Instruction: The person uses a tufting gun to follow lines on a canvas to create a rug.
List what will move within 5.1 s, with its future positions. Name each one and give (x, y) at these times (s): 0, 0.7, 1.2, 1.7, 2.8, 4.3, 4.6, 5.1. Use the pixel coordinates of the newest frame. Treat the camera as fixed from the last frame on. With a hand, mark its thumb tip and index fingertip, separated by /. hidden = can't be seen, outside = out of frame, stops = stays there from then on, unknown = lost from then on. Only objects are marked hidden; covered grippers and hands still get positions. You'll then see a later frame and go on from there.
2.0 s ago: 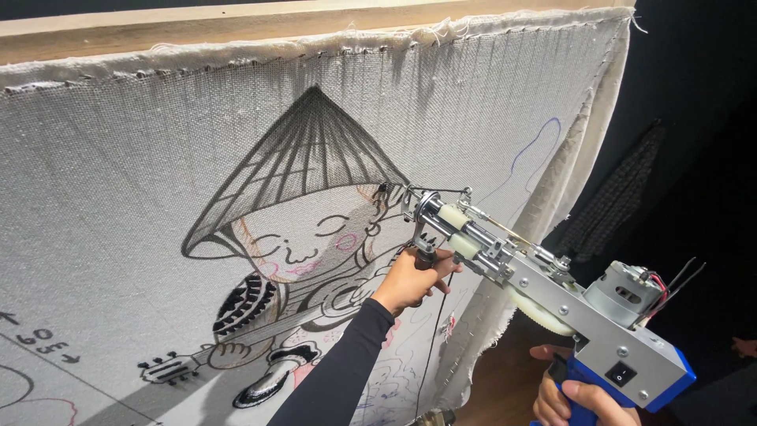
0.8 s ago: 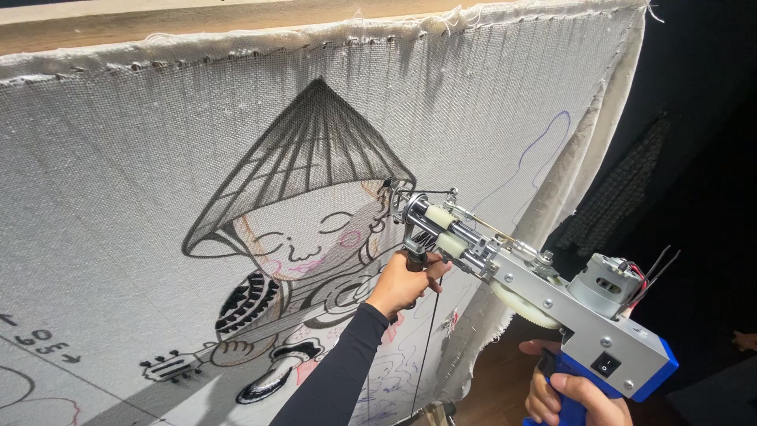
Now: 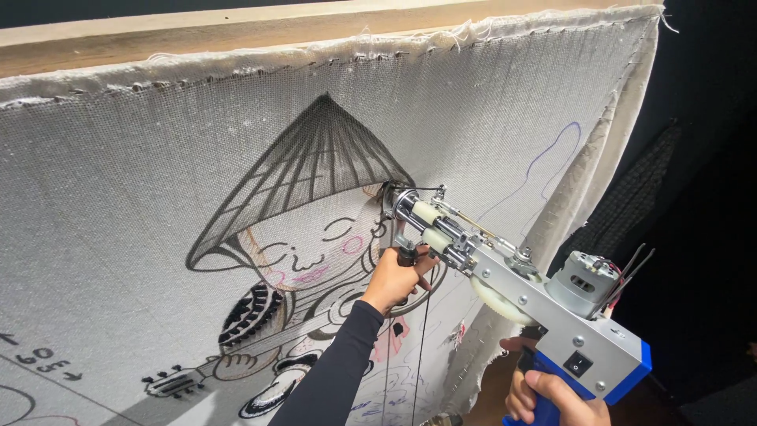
silver and blue tufting gun: (522, 291) (516, 285) (535, 301) (580, 327) (338, 324) (347, 331) stops
metal tweezers: (632, 272) (627, 268) (654, 282) (713, 316) (400, 260) (407, 270) (415, 276) (417, 270)
left hand: (436, 259)/(431, 253) (428, 249)/(427, 247) (437, 262)/(430, 246) (462, 275)/(463, 272) (260, 354)/(259, 354) (270, 352)/(269, 344) (275, 351)/(275, 334) (272, 351)/(271, 346)

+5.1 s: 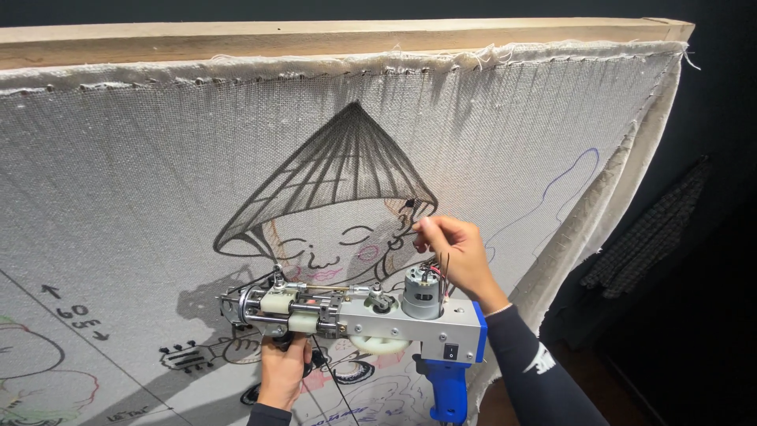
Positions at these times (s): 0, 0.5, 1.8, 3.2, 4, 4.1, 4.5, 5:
silver and blue tufting gun: (378, 322) (388, 319) (399, 323) (387, 341) (388, 328) (389, 330) (396, 331) (404, 331)
metal tweezers: (444, 272) (479, 238) (454, 213) (447, 220) (476, 308) (470, 312) (471, 311) (480, 297)
left hand: (306, 330)/(306, 326) (316, 329)/(315, 333) (321, 322)/(319, 321) (313, 337)/(312, 333) (319, 327)/(316, 322) (320, 327)/(319, 323) (328, 327)/(325, 326) (337, 325)/(333, 327)
right hand: (429, 226)/(418, 229) (486, 225)/(467, 226) (440, 217)/(439, 204) (435, 220)/(436, 208) (485, 323)/(469, 299) (487, 327)/(469, 305) (478, 322)/(464, 304) (485, 307)/(476, 271)

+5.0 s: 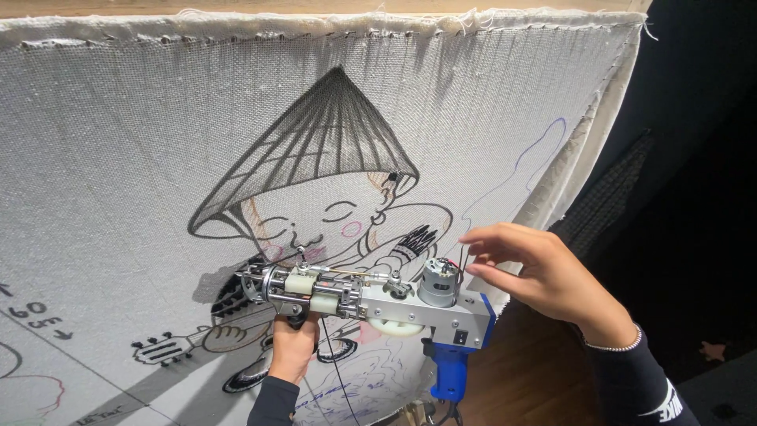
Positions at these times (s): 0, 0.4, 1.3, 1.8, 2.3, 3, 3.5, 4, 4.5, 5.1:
silver and blue tufting gun: (388, 308) (422, 306) (562, 306) (551, 295) (548, 294) (549, 291) (549, 288) (536, 279) (502, 263) (496, 261)
metal tweezers: (461, 269) (497, 267) (681, 295) (666, 284) (666, 281) (665, 278) (664, 274) (647, 265) (602, 252) (593, 251)
left hand: (319, 307)/(315, 309) (348, 296)/(347, 300) (468, 263)/(466, 260) (461, 254)/(462, 251) (458, 256)/(460, 258) (460, 259)/(459, 265) (460, 257)/(458, 261) (455, 251)/(453, 253) (433, 233)/(431, 229) (430, 229)/(430, 226)
right hand: (476, 276)/(466, 241) (524, 371)/(483, 319) (600, 369)/(560, 356) (591, 358)/(547, 348) (590, 355)/(546, 346) (592, 351)/(545, 345) (591, 349)/(542, 344) (573, 339)/(531, 338) (532, 328)/(499, 317) (519, 318)/(492, 319)

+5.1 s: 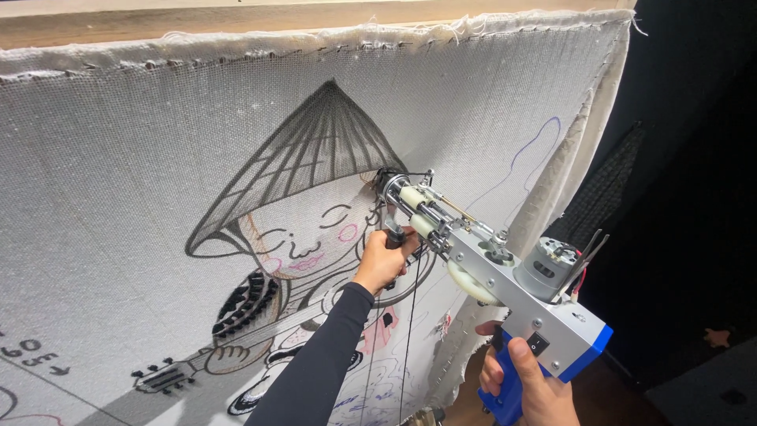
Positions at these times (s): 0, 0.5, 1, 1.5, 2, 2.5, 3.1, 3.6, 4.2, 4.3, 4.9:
silver and blue tufting gun: (487, 271) (493, 273) (493, 274) (489, 273) (489, 272) (488, 270) (492, 268) (492, 269) (526, 293) (535, 298) (549, 310)
metal tweezers: (587, 258) (595, 260) (593, 258) (589, 258) (592, 259) (588, 255) (595, 252) (596, 253) (650, 286) (661, 289) (677, 304)
left hand: (419, 239)/(419, 236) (428, 248)/(425, 248) (428, 249)/(423, 246) (420, 239)/(420, 238) (420, 238)/(420, 235) (419, 237)/(418, 234) (419, 232)/(418, 235) (419, 232)/(419, 231) (443, 256)/(444, 254) (448, 258)/(449, 257) (459, 274)/(457, 270)
right hand: (513, 335)/(485, 333) (521, 337)/(493, 334) (519, 337)/(493, 335) (495, 348)/(489, 337) (495, 347)/(487, 335) (492, 345)/(486, 336) (495, 343)/(489, 336) (495, 344)/(488, 334) (545, 376)/(525, 347) (551, 382)/(530, 352) (566, 396)/(542, 368)

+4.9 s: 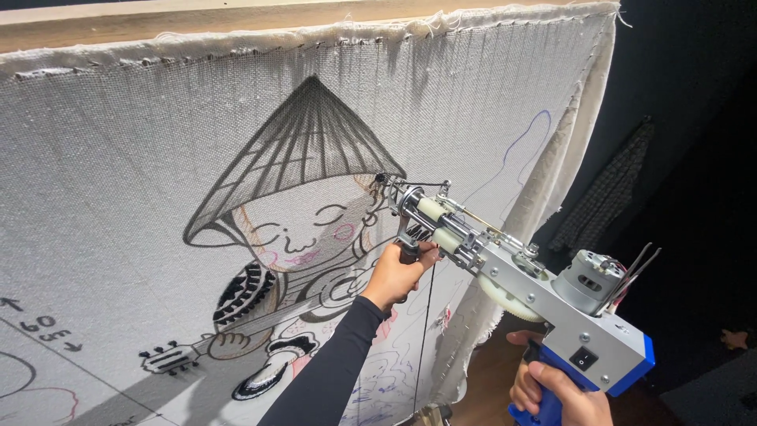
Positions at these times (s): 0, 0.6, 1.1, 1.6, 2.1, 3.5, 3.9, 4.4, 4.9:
silver and blue tufting gun: (520, 285) (517, 284) (512, 280) (516, 281) (517, 280) (502, 269) (485, 262) (478, 261) (495, 265)
metal tweezers: (634, 273) (626, 268) (618, 264) (620, 263) (619, 263) (601, 249) (578, 240) (570, 242) (593, 249)
left hand: (437, 255)/(438, 253) (434, 257)/(437, 255) (432, 258)/(433, 260) (431, 257)/(431, 258) (432, 257)/(431, 258) (424, 248)/(425, 245) (416, 238)/(416, 233) (413, 230)/(411, 229) (420, 235)/(415, 223)
right hand: (533, 363)/(516, 340) (531, 363)/(512, 339) (528, 359)/(508, 336) (528, 358)/(509, 335) (530, 357)/(510, 337) (513, 343)/(495, 324) (490, 331)/(479, 315) (484, 331)/(480, 320) (499, 335)/(490, 320)

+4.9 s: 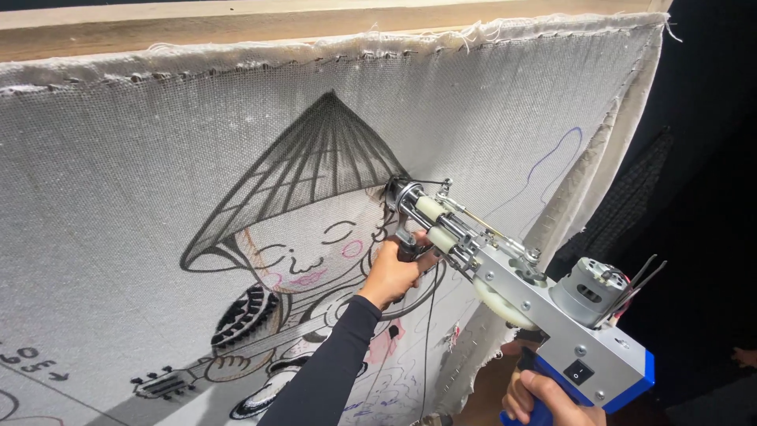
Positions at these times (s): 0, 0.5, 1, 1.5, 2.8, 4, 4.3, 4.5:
silver and blue tufting gun: (520, 293) (572, 325) (559, 320) (555, 317) (513, 288) (569, 318) (574, 325) (561, 323)
metal tweezers: (638, 285) (709, 320) (676, 308) (669, 302) (622, 276) (695, 309) (708, 319) (681, 313)
left hand: (437, 254)/(431, 239) (464, 274)/(467, 269) (460, 287)/(458, 284) (458, 284)/(453, 277) (433, 253)/(431, 247) (464, 277)/(462, 270) (466, 285)/(465, 263) (456, 287)/(461, 270)
right hand: (525, 374)/(512, 353) (580, 412)/(549, 368) (571, 409)/(541, 375) (568, 405)/(539, 371) (518, 369)/(508, 353) (581, 402)/(550, 362) (594, 410)/(557, 367) (581, 409)/(549, 370)

